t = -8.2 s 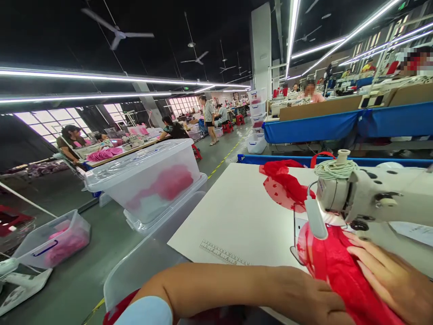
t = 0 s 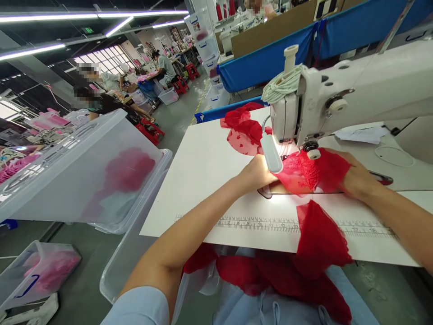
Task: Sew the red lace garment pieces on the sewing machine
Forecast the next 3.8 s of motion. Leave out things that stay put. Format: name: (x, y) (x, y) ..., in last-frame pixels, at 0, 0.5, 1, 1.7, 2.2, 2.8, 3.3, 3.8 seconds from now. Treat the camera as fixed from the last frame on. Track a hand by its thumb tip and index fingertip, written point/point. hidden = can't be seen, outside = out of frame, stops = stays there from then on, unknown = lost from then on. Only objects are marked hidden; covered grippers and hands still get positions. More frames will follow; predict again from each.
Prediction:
red lace garment piece: (306, 173) (302, 192) (299, 196) stops
left hand: (277, 176)/(268, 174) (273, 176)/(273, 185) (280, 181)/(283, 181) (274, 181)/(284, 178) (274, 179)/(281, 177) (276, 179)/(282, 176) (274, 179)/(283, 176) (277, 178)/(283, 173)

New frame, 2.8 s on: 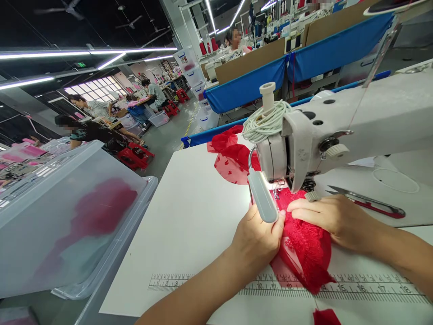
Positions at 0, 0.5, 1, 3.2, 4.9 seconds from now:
red lace garment piece: (303, 242) (303, 241) (302, 239) (302, 238) (295, 204)
left hand: (274, 218)/(281, 213) (272, 218)/(282, 213) (276, 218)/(281, 209) (271, 222)/(284, 213) (268, 203)/(267, 207)
right hand: (308, 213)/(294, 222) (310, 213)/(301, 222) (308, 212)/(299, 219) (301, 219)/(307, 227) (305, 204)/(315, 223)

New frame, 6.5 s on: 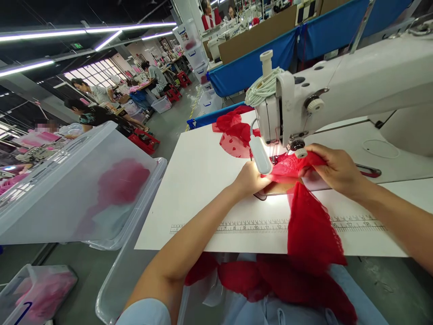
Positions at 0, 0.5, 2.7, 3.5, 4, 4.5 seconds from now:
red lace garment piece: (288, 169) (291, 186) (285, 181) (283, 167) (283, 168) (280, 170)
left hand: (271, 176)/(263, 181) (270, 184)/(275, 184) (289, 210)/(275, 174) (265, 172)/(275, 174) (274, 172)/(264, 182) (276, 178)/(270, 188)

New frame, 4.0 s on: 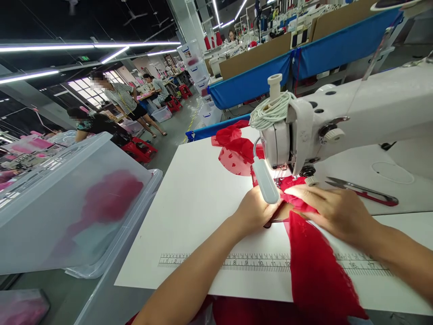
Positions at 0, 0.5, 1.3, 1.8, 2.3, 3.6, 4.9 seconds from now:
red lace garment piece: (291, 192) (286, 192) (288, 197) (288, 195) (287, 195) (283, 189) (279, 186)
red lace garment piece: (319, 268) (319, 268) (319, 268) (319, 268) (319, 268) (319, 268) (312, 255)
left hand: (280, 196)/(269, 208) (283, 202)/(275, 213) (318, 261)/(288, 211) (315, 249)/(285, 204) (312, 253)/(283, 202) (271, 200)/(274, 208) (313, 244)/(283, 199)

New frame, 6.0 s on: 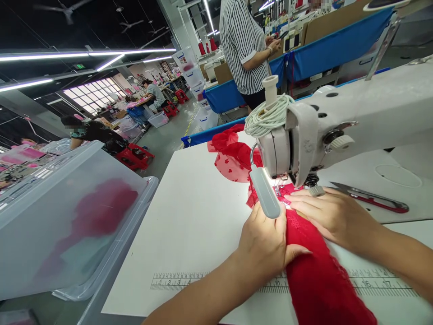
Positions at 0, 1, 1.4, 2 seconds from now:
red lace garment piece: (276, 194) (267, 187) (264, 194) (248, 173)
red lace garment piece: (319, 273) (312, 263) (299, 236) (296, 231)
bunch of red lace and dotted mesh pieces: (230, 153) (230, 153) (230, 153) (215, 141)
left hand: (322, 257)/(286, 207) (282, 225)/(281, 204) (249, 168)/(248, 158) (216, 151)/(220, 142)
right hand: (314, 210)/(291, 209) (311, 199)/(288, 201) (311, 193)/(293, 198) (300, 192)/(286, 194)

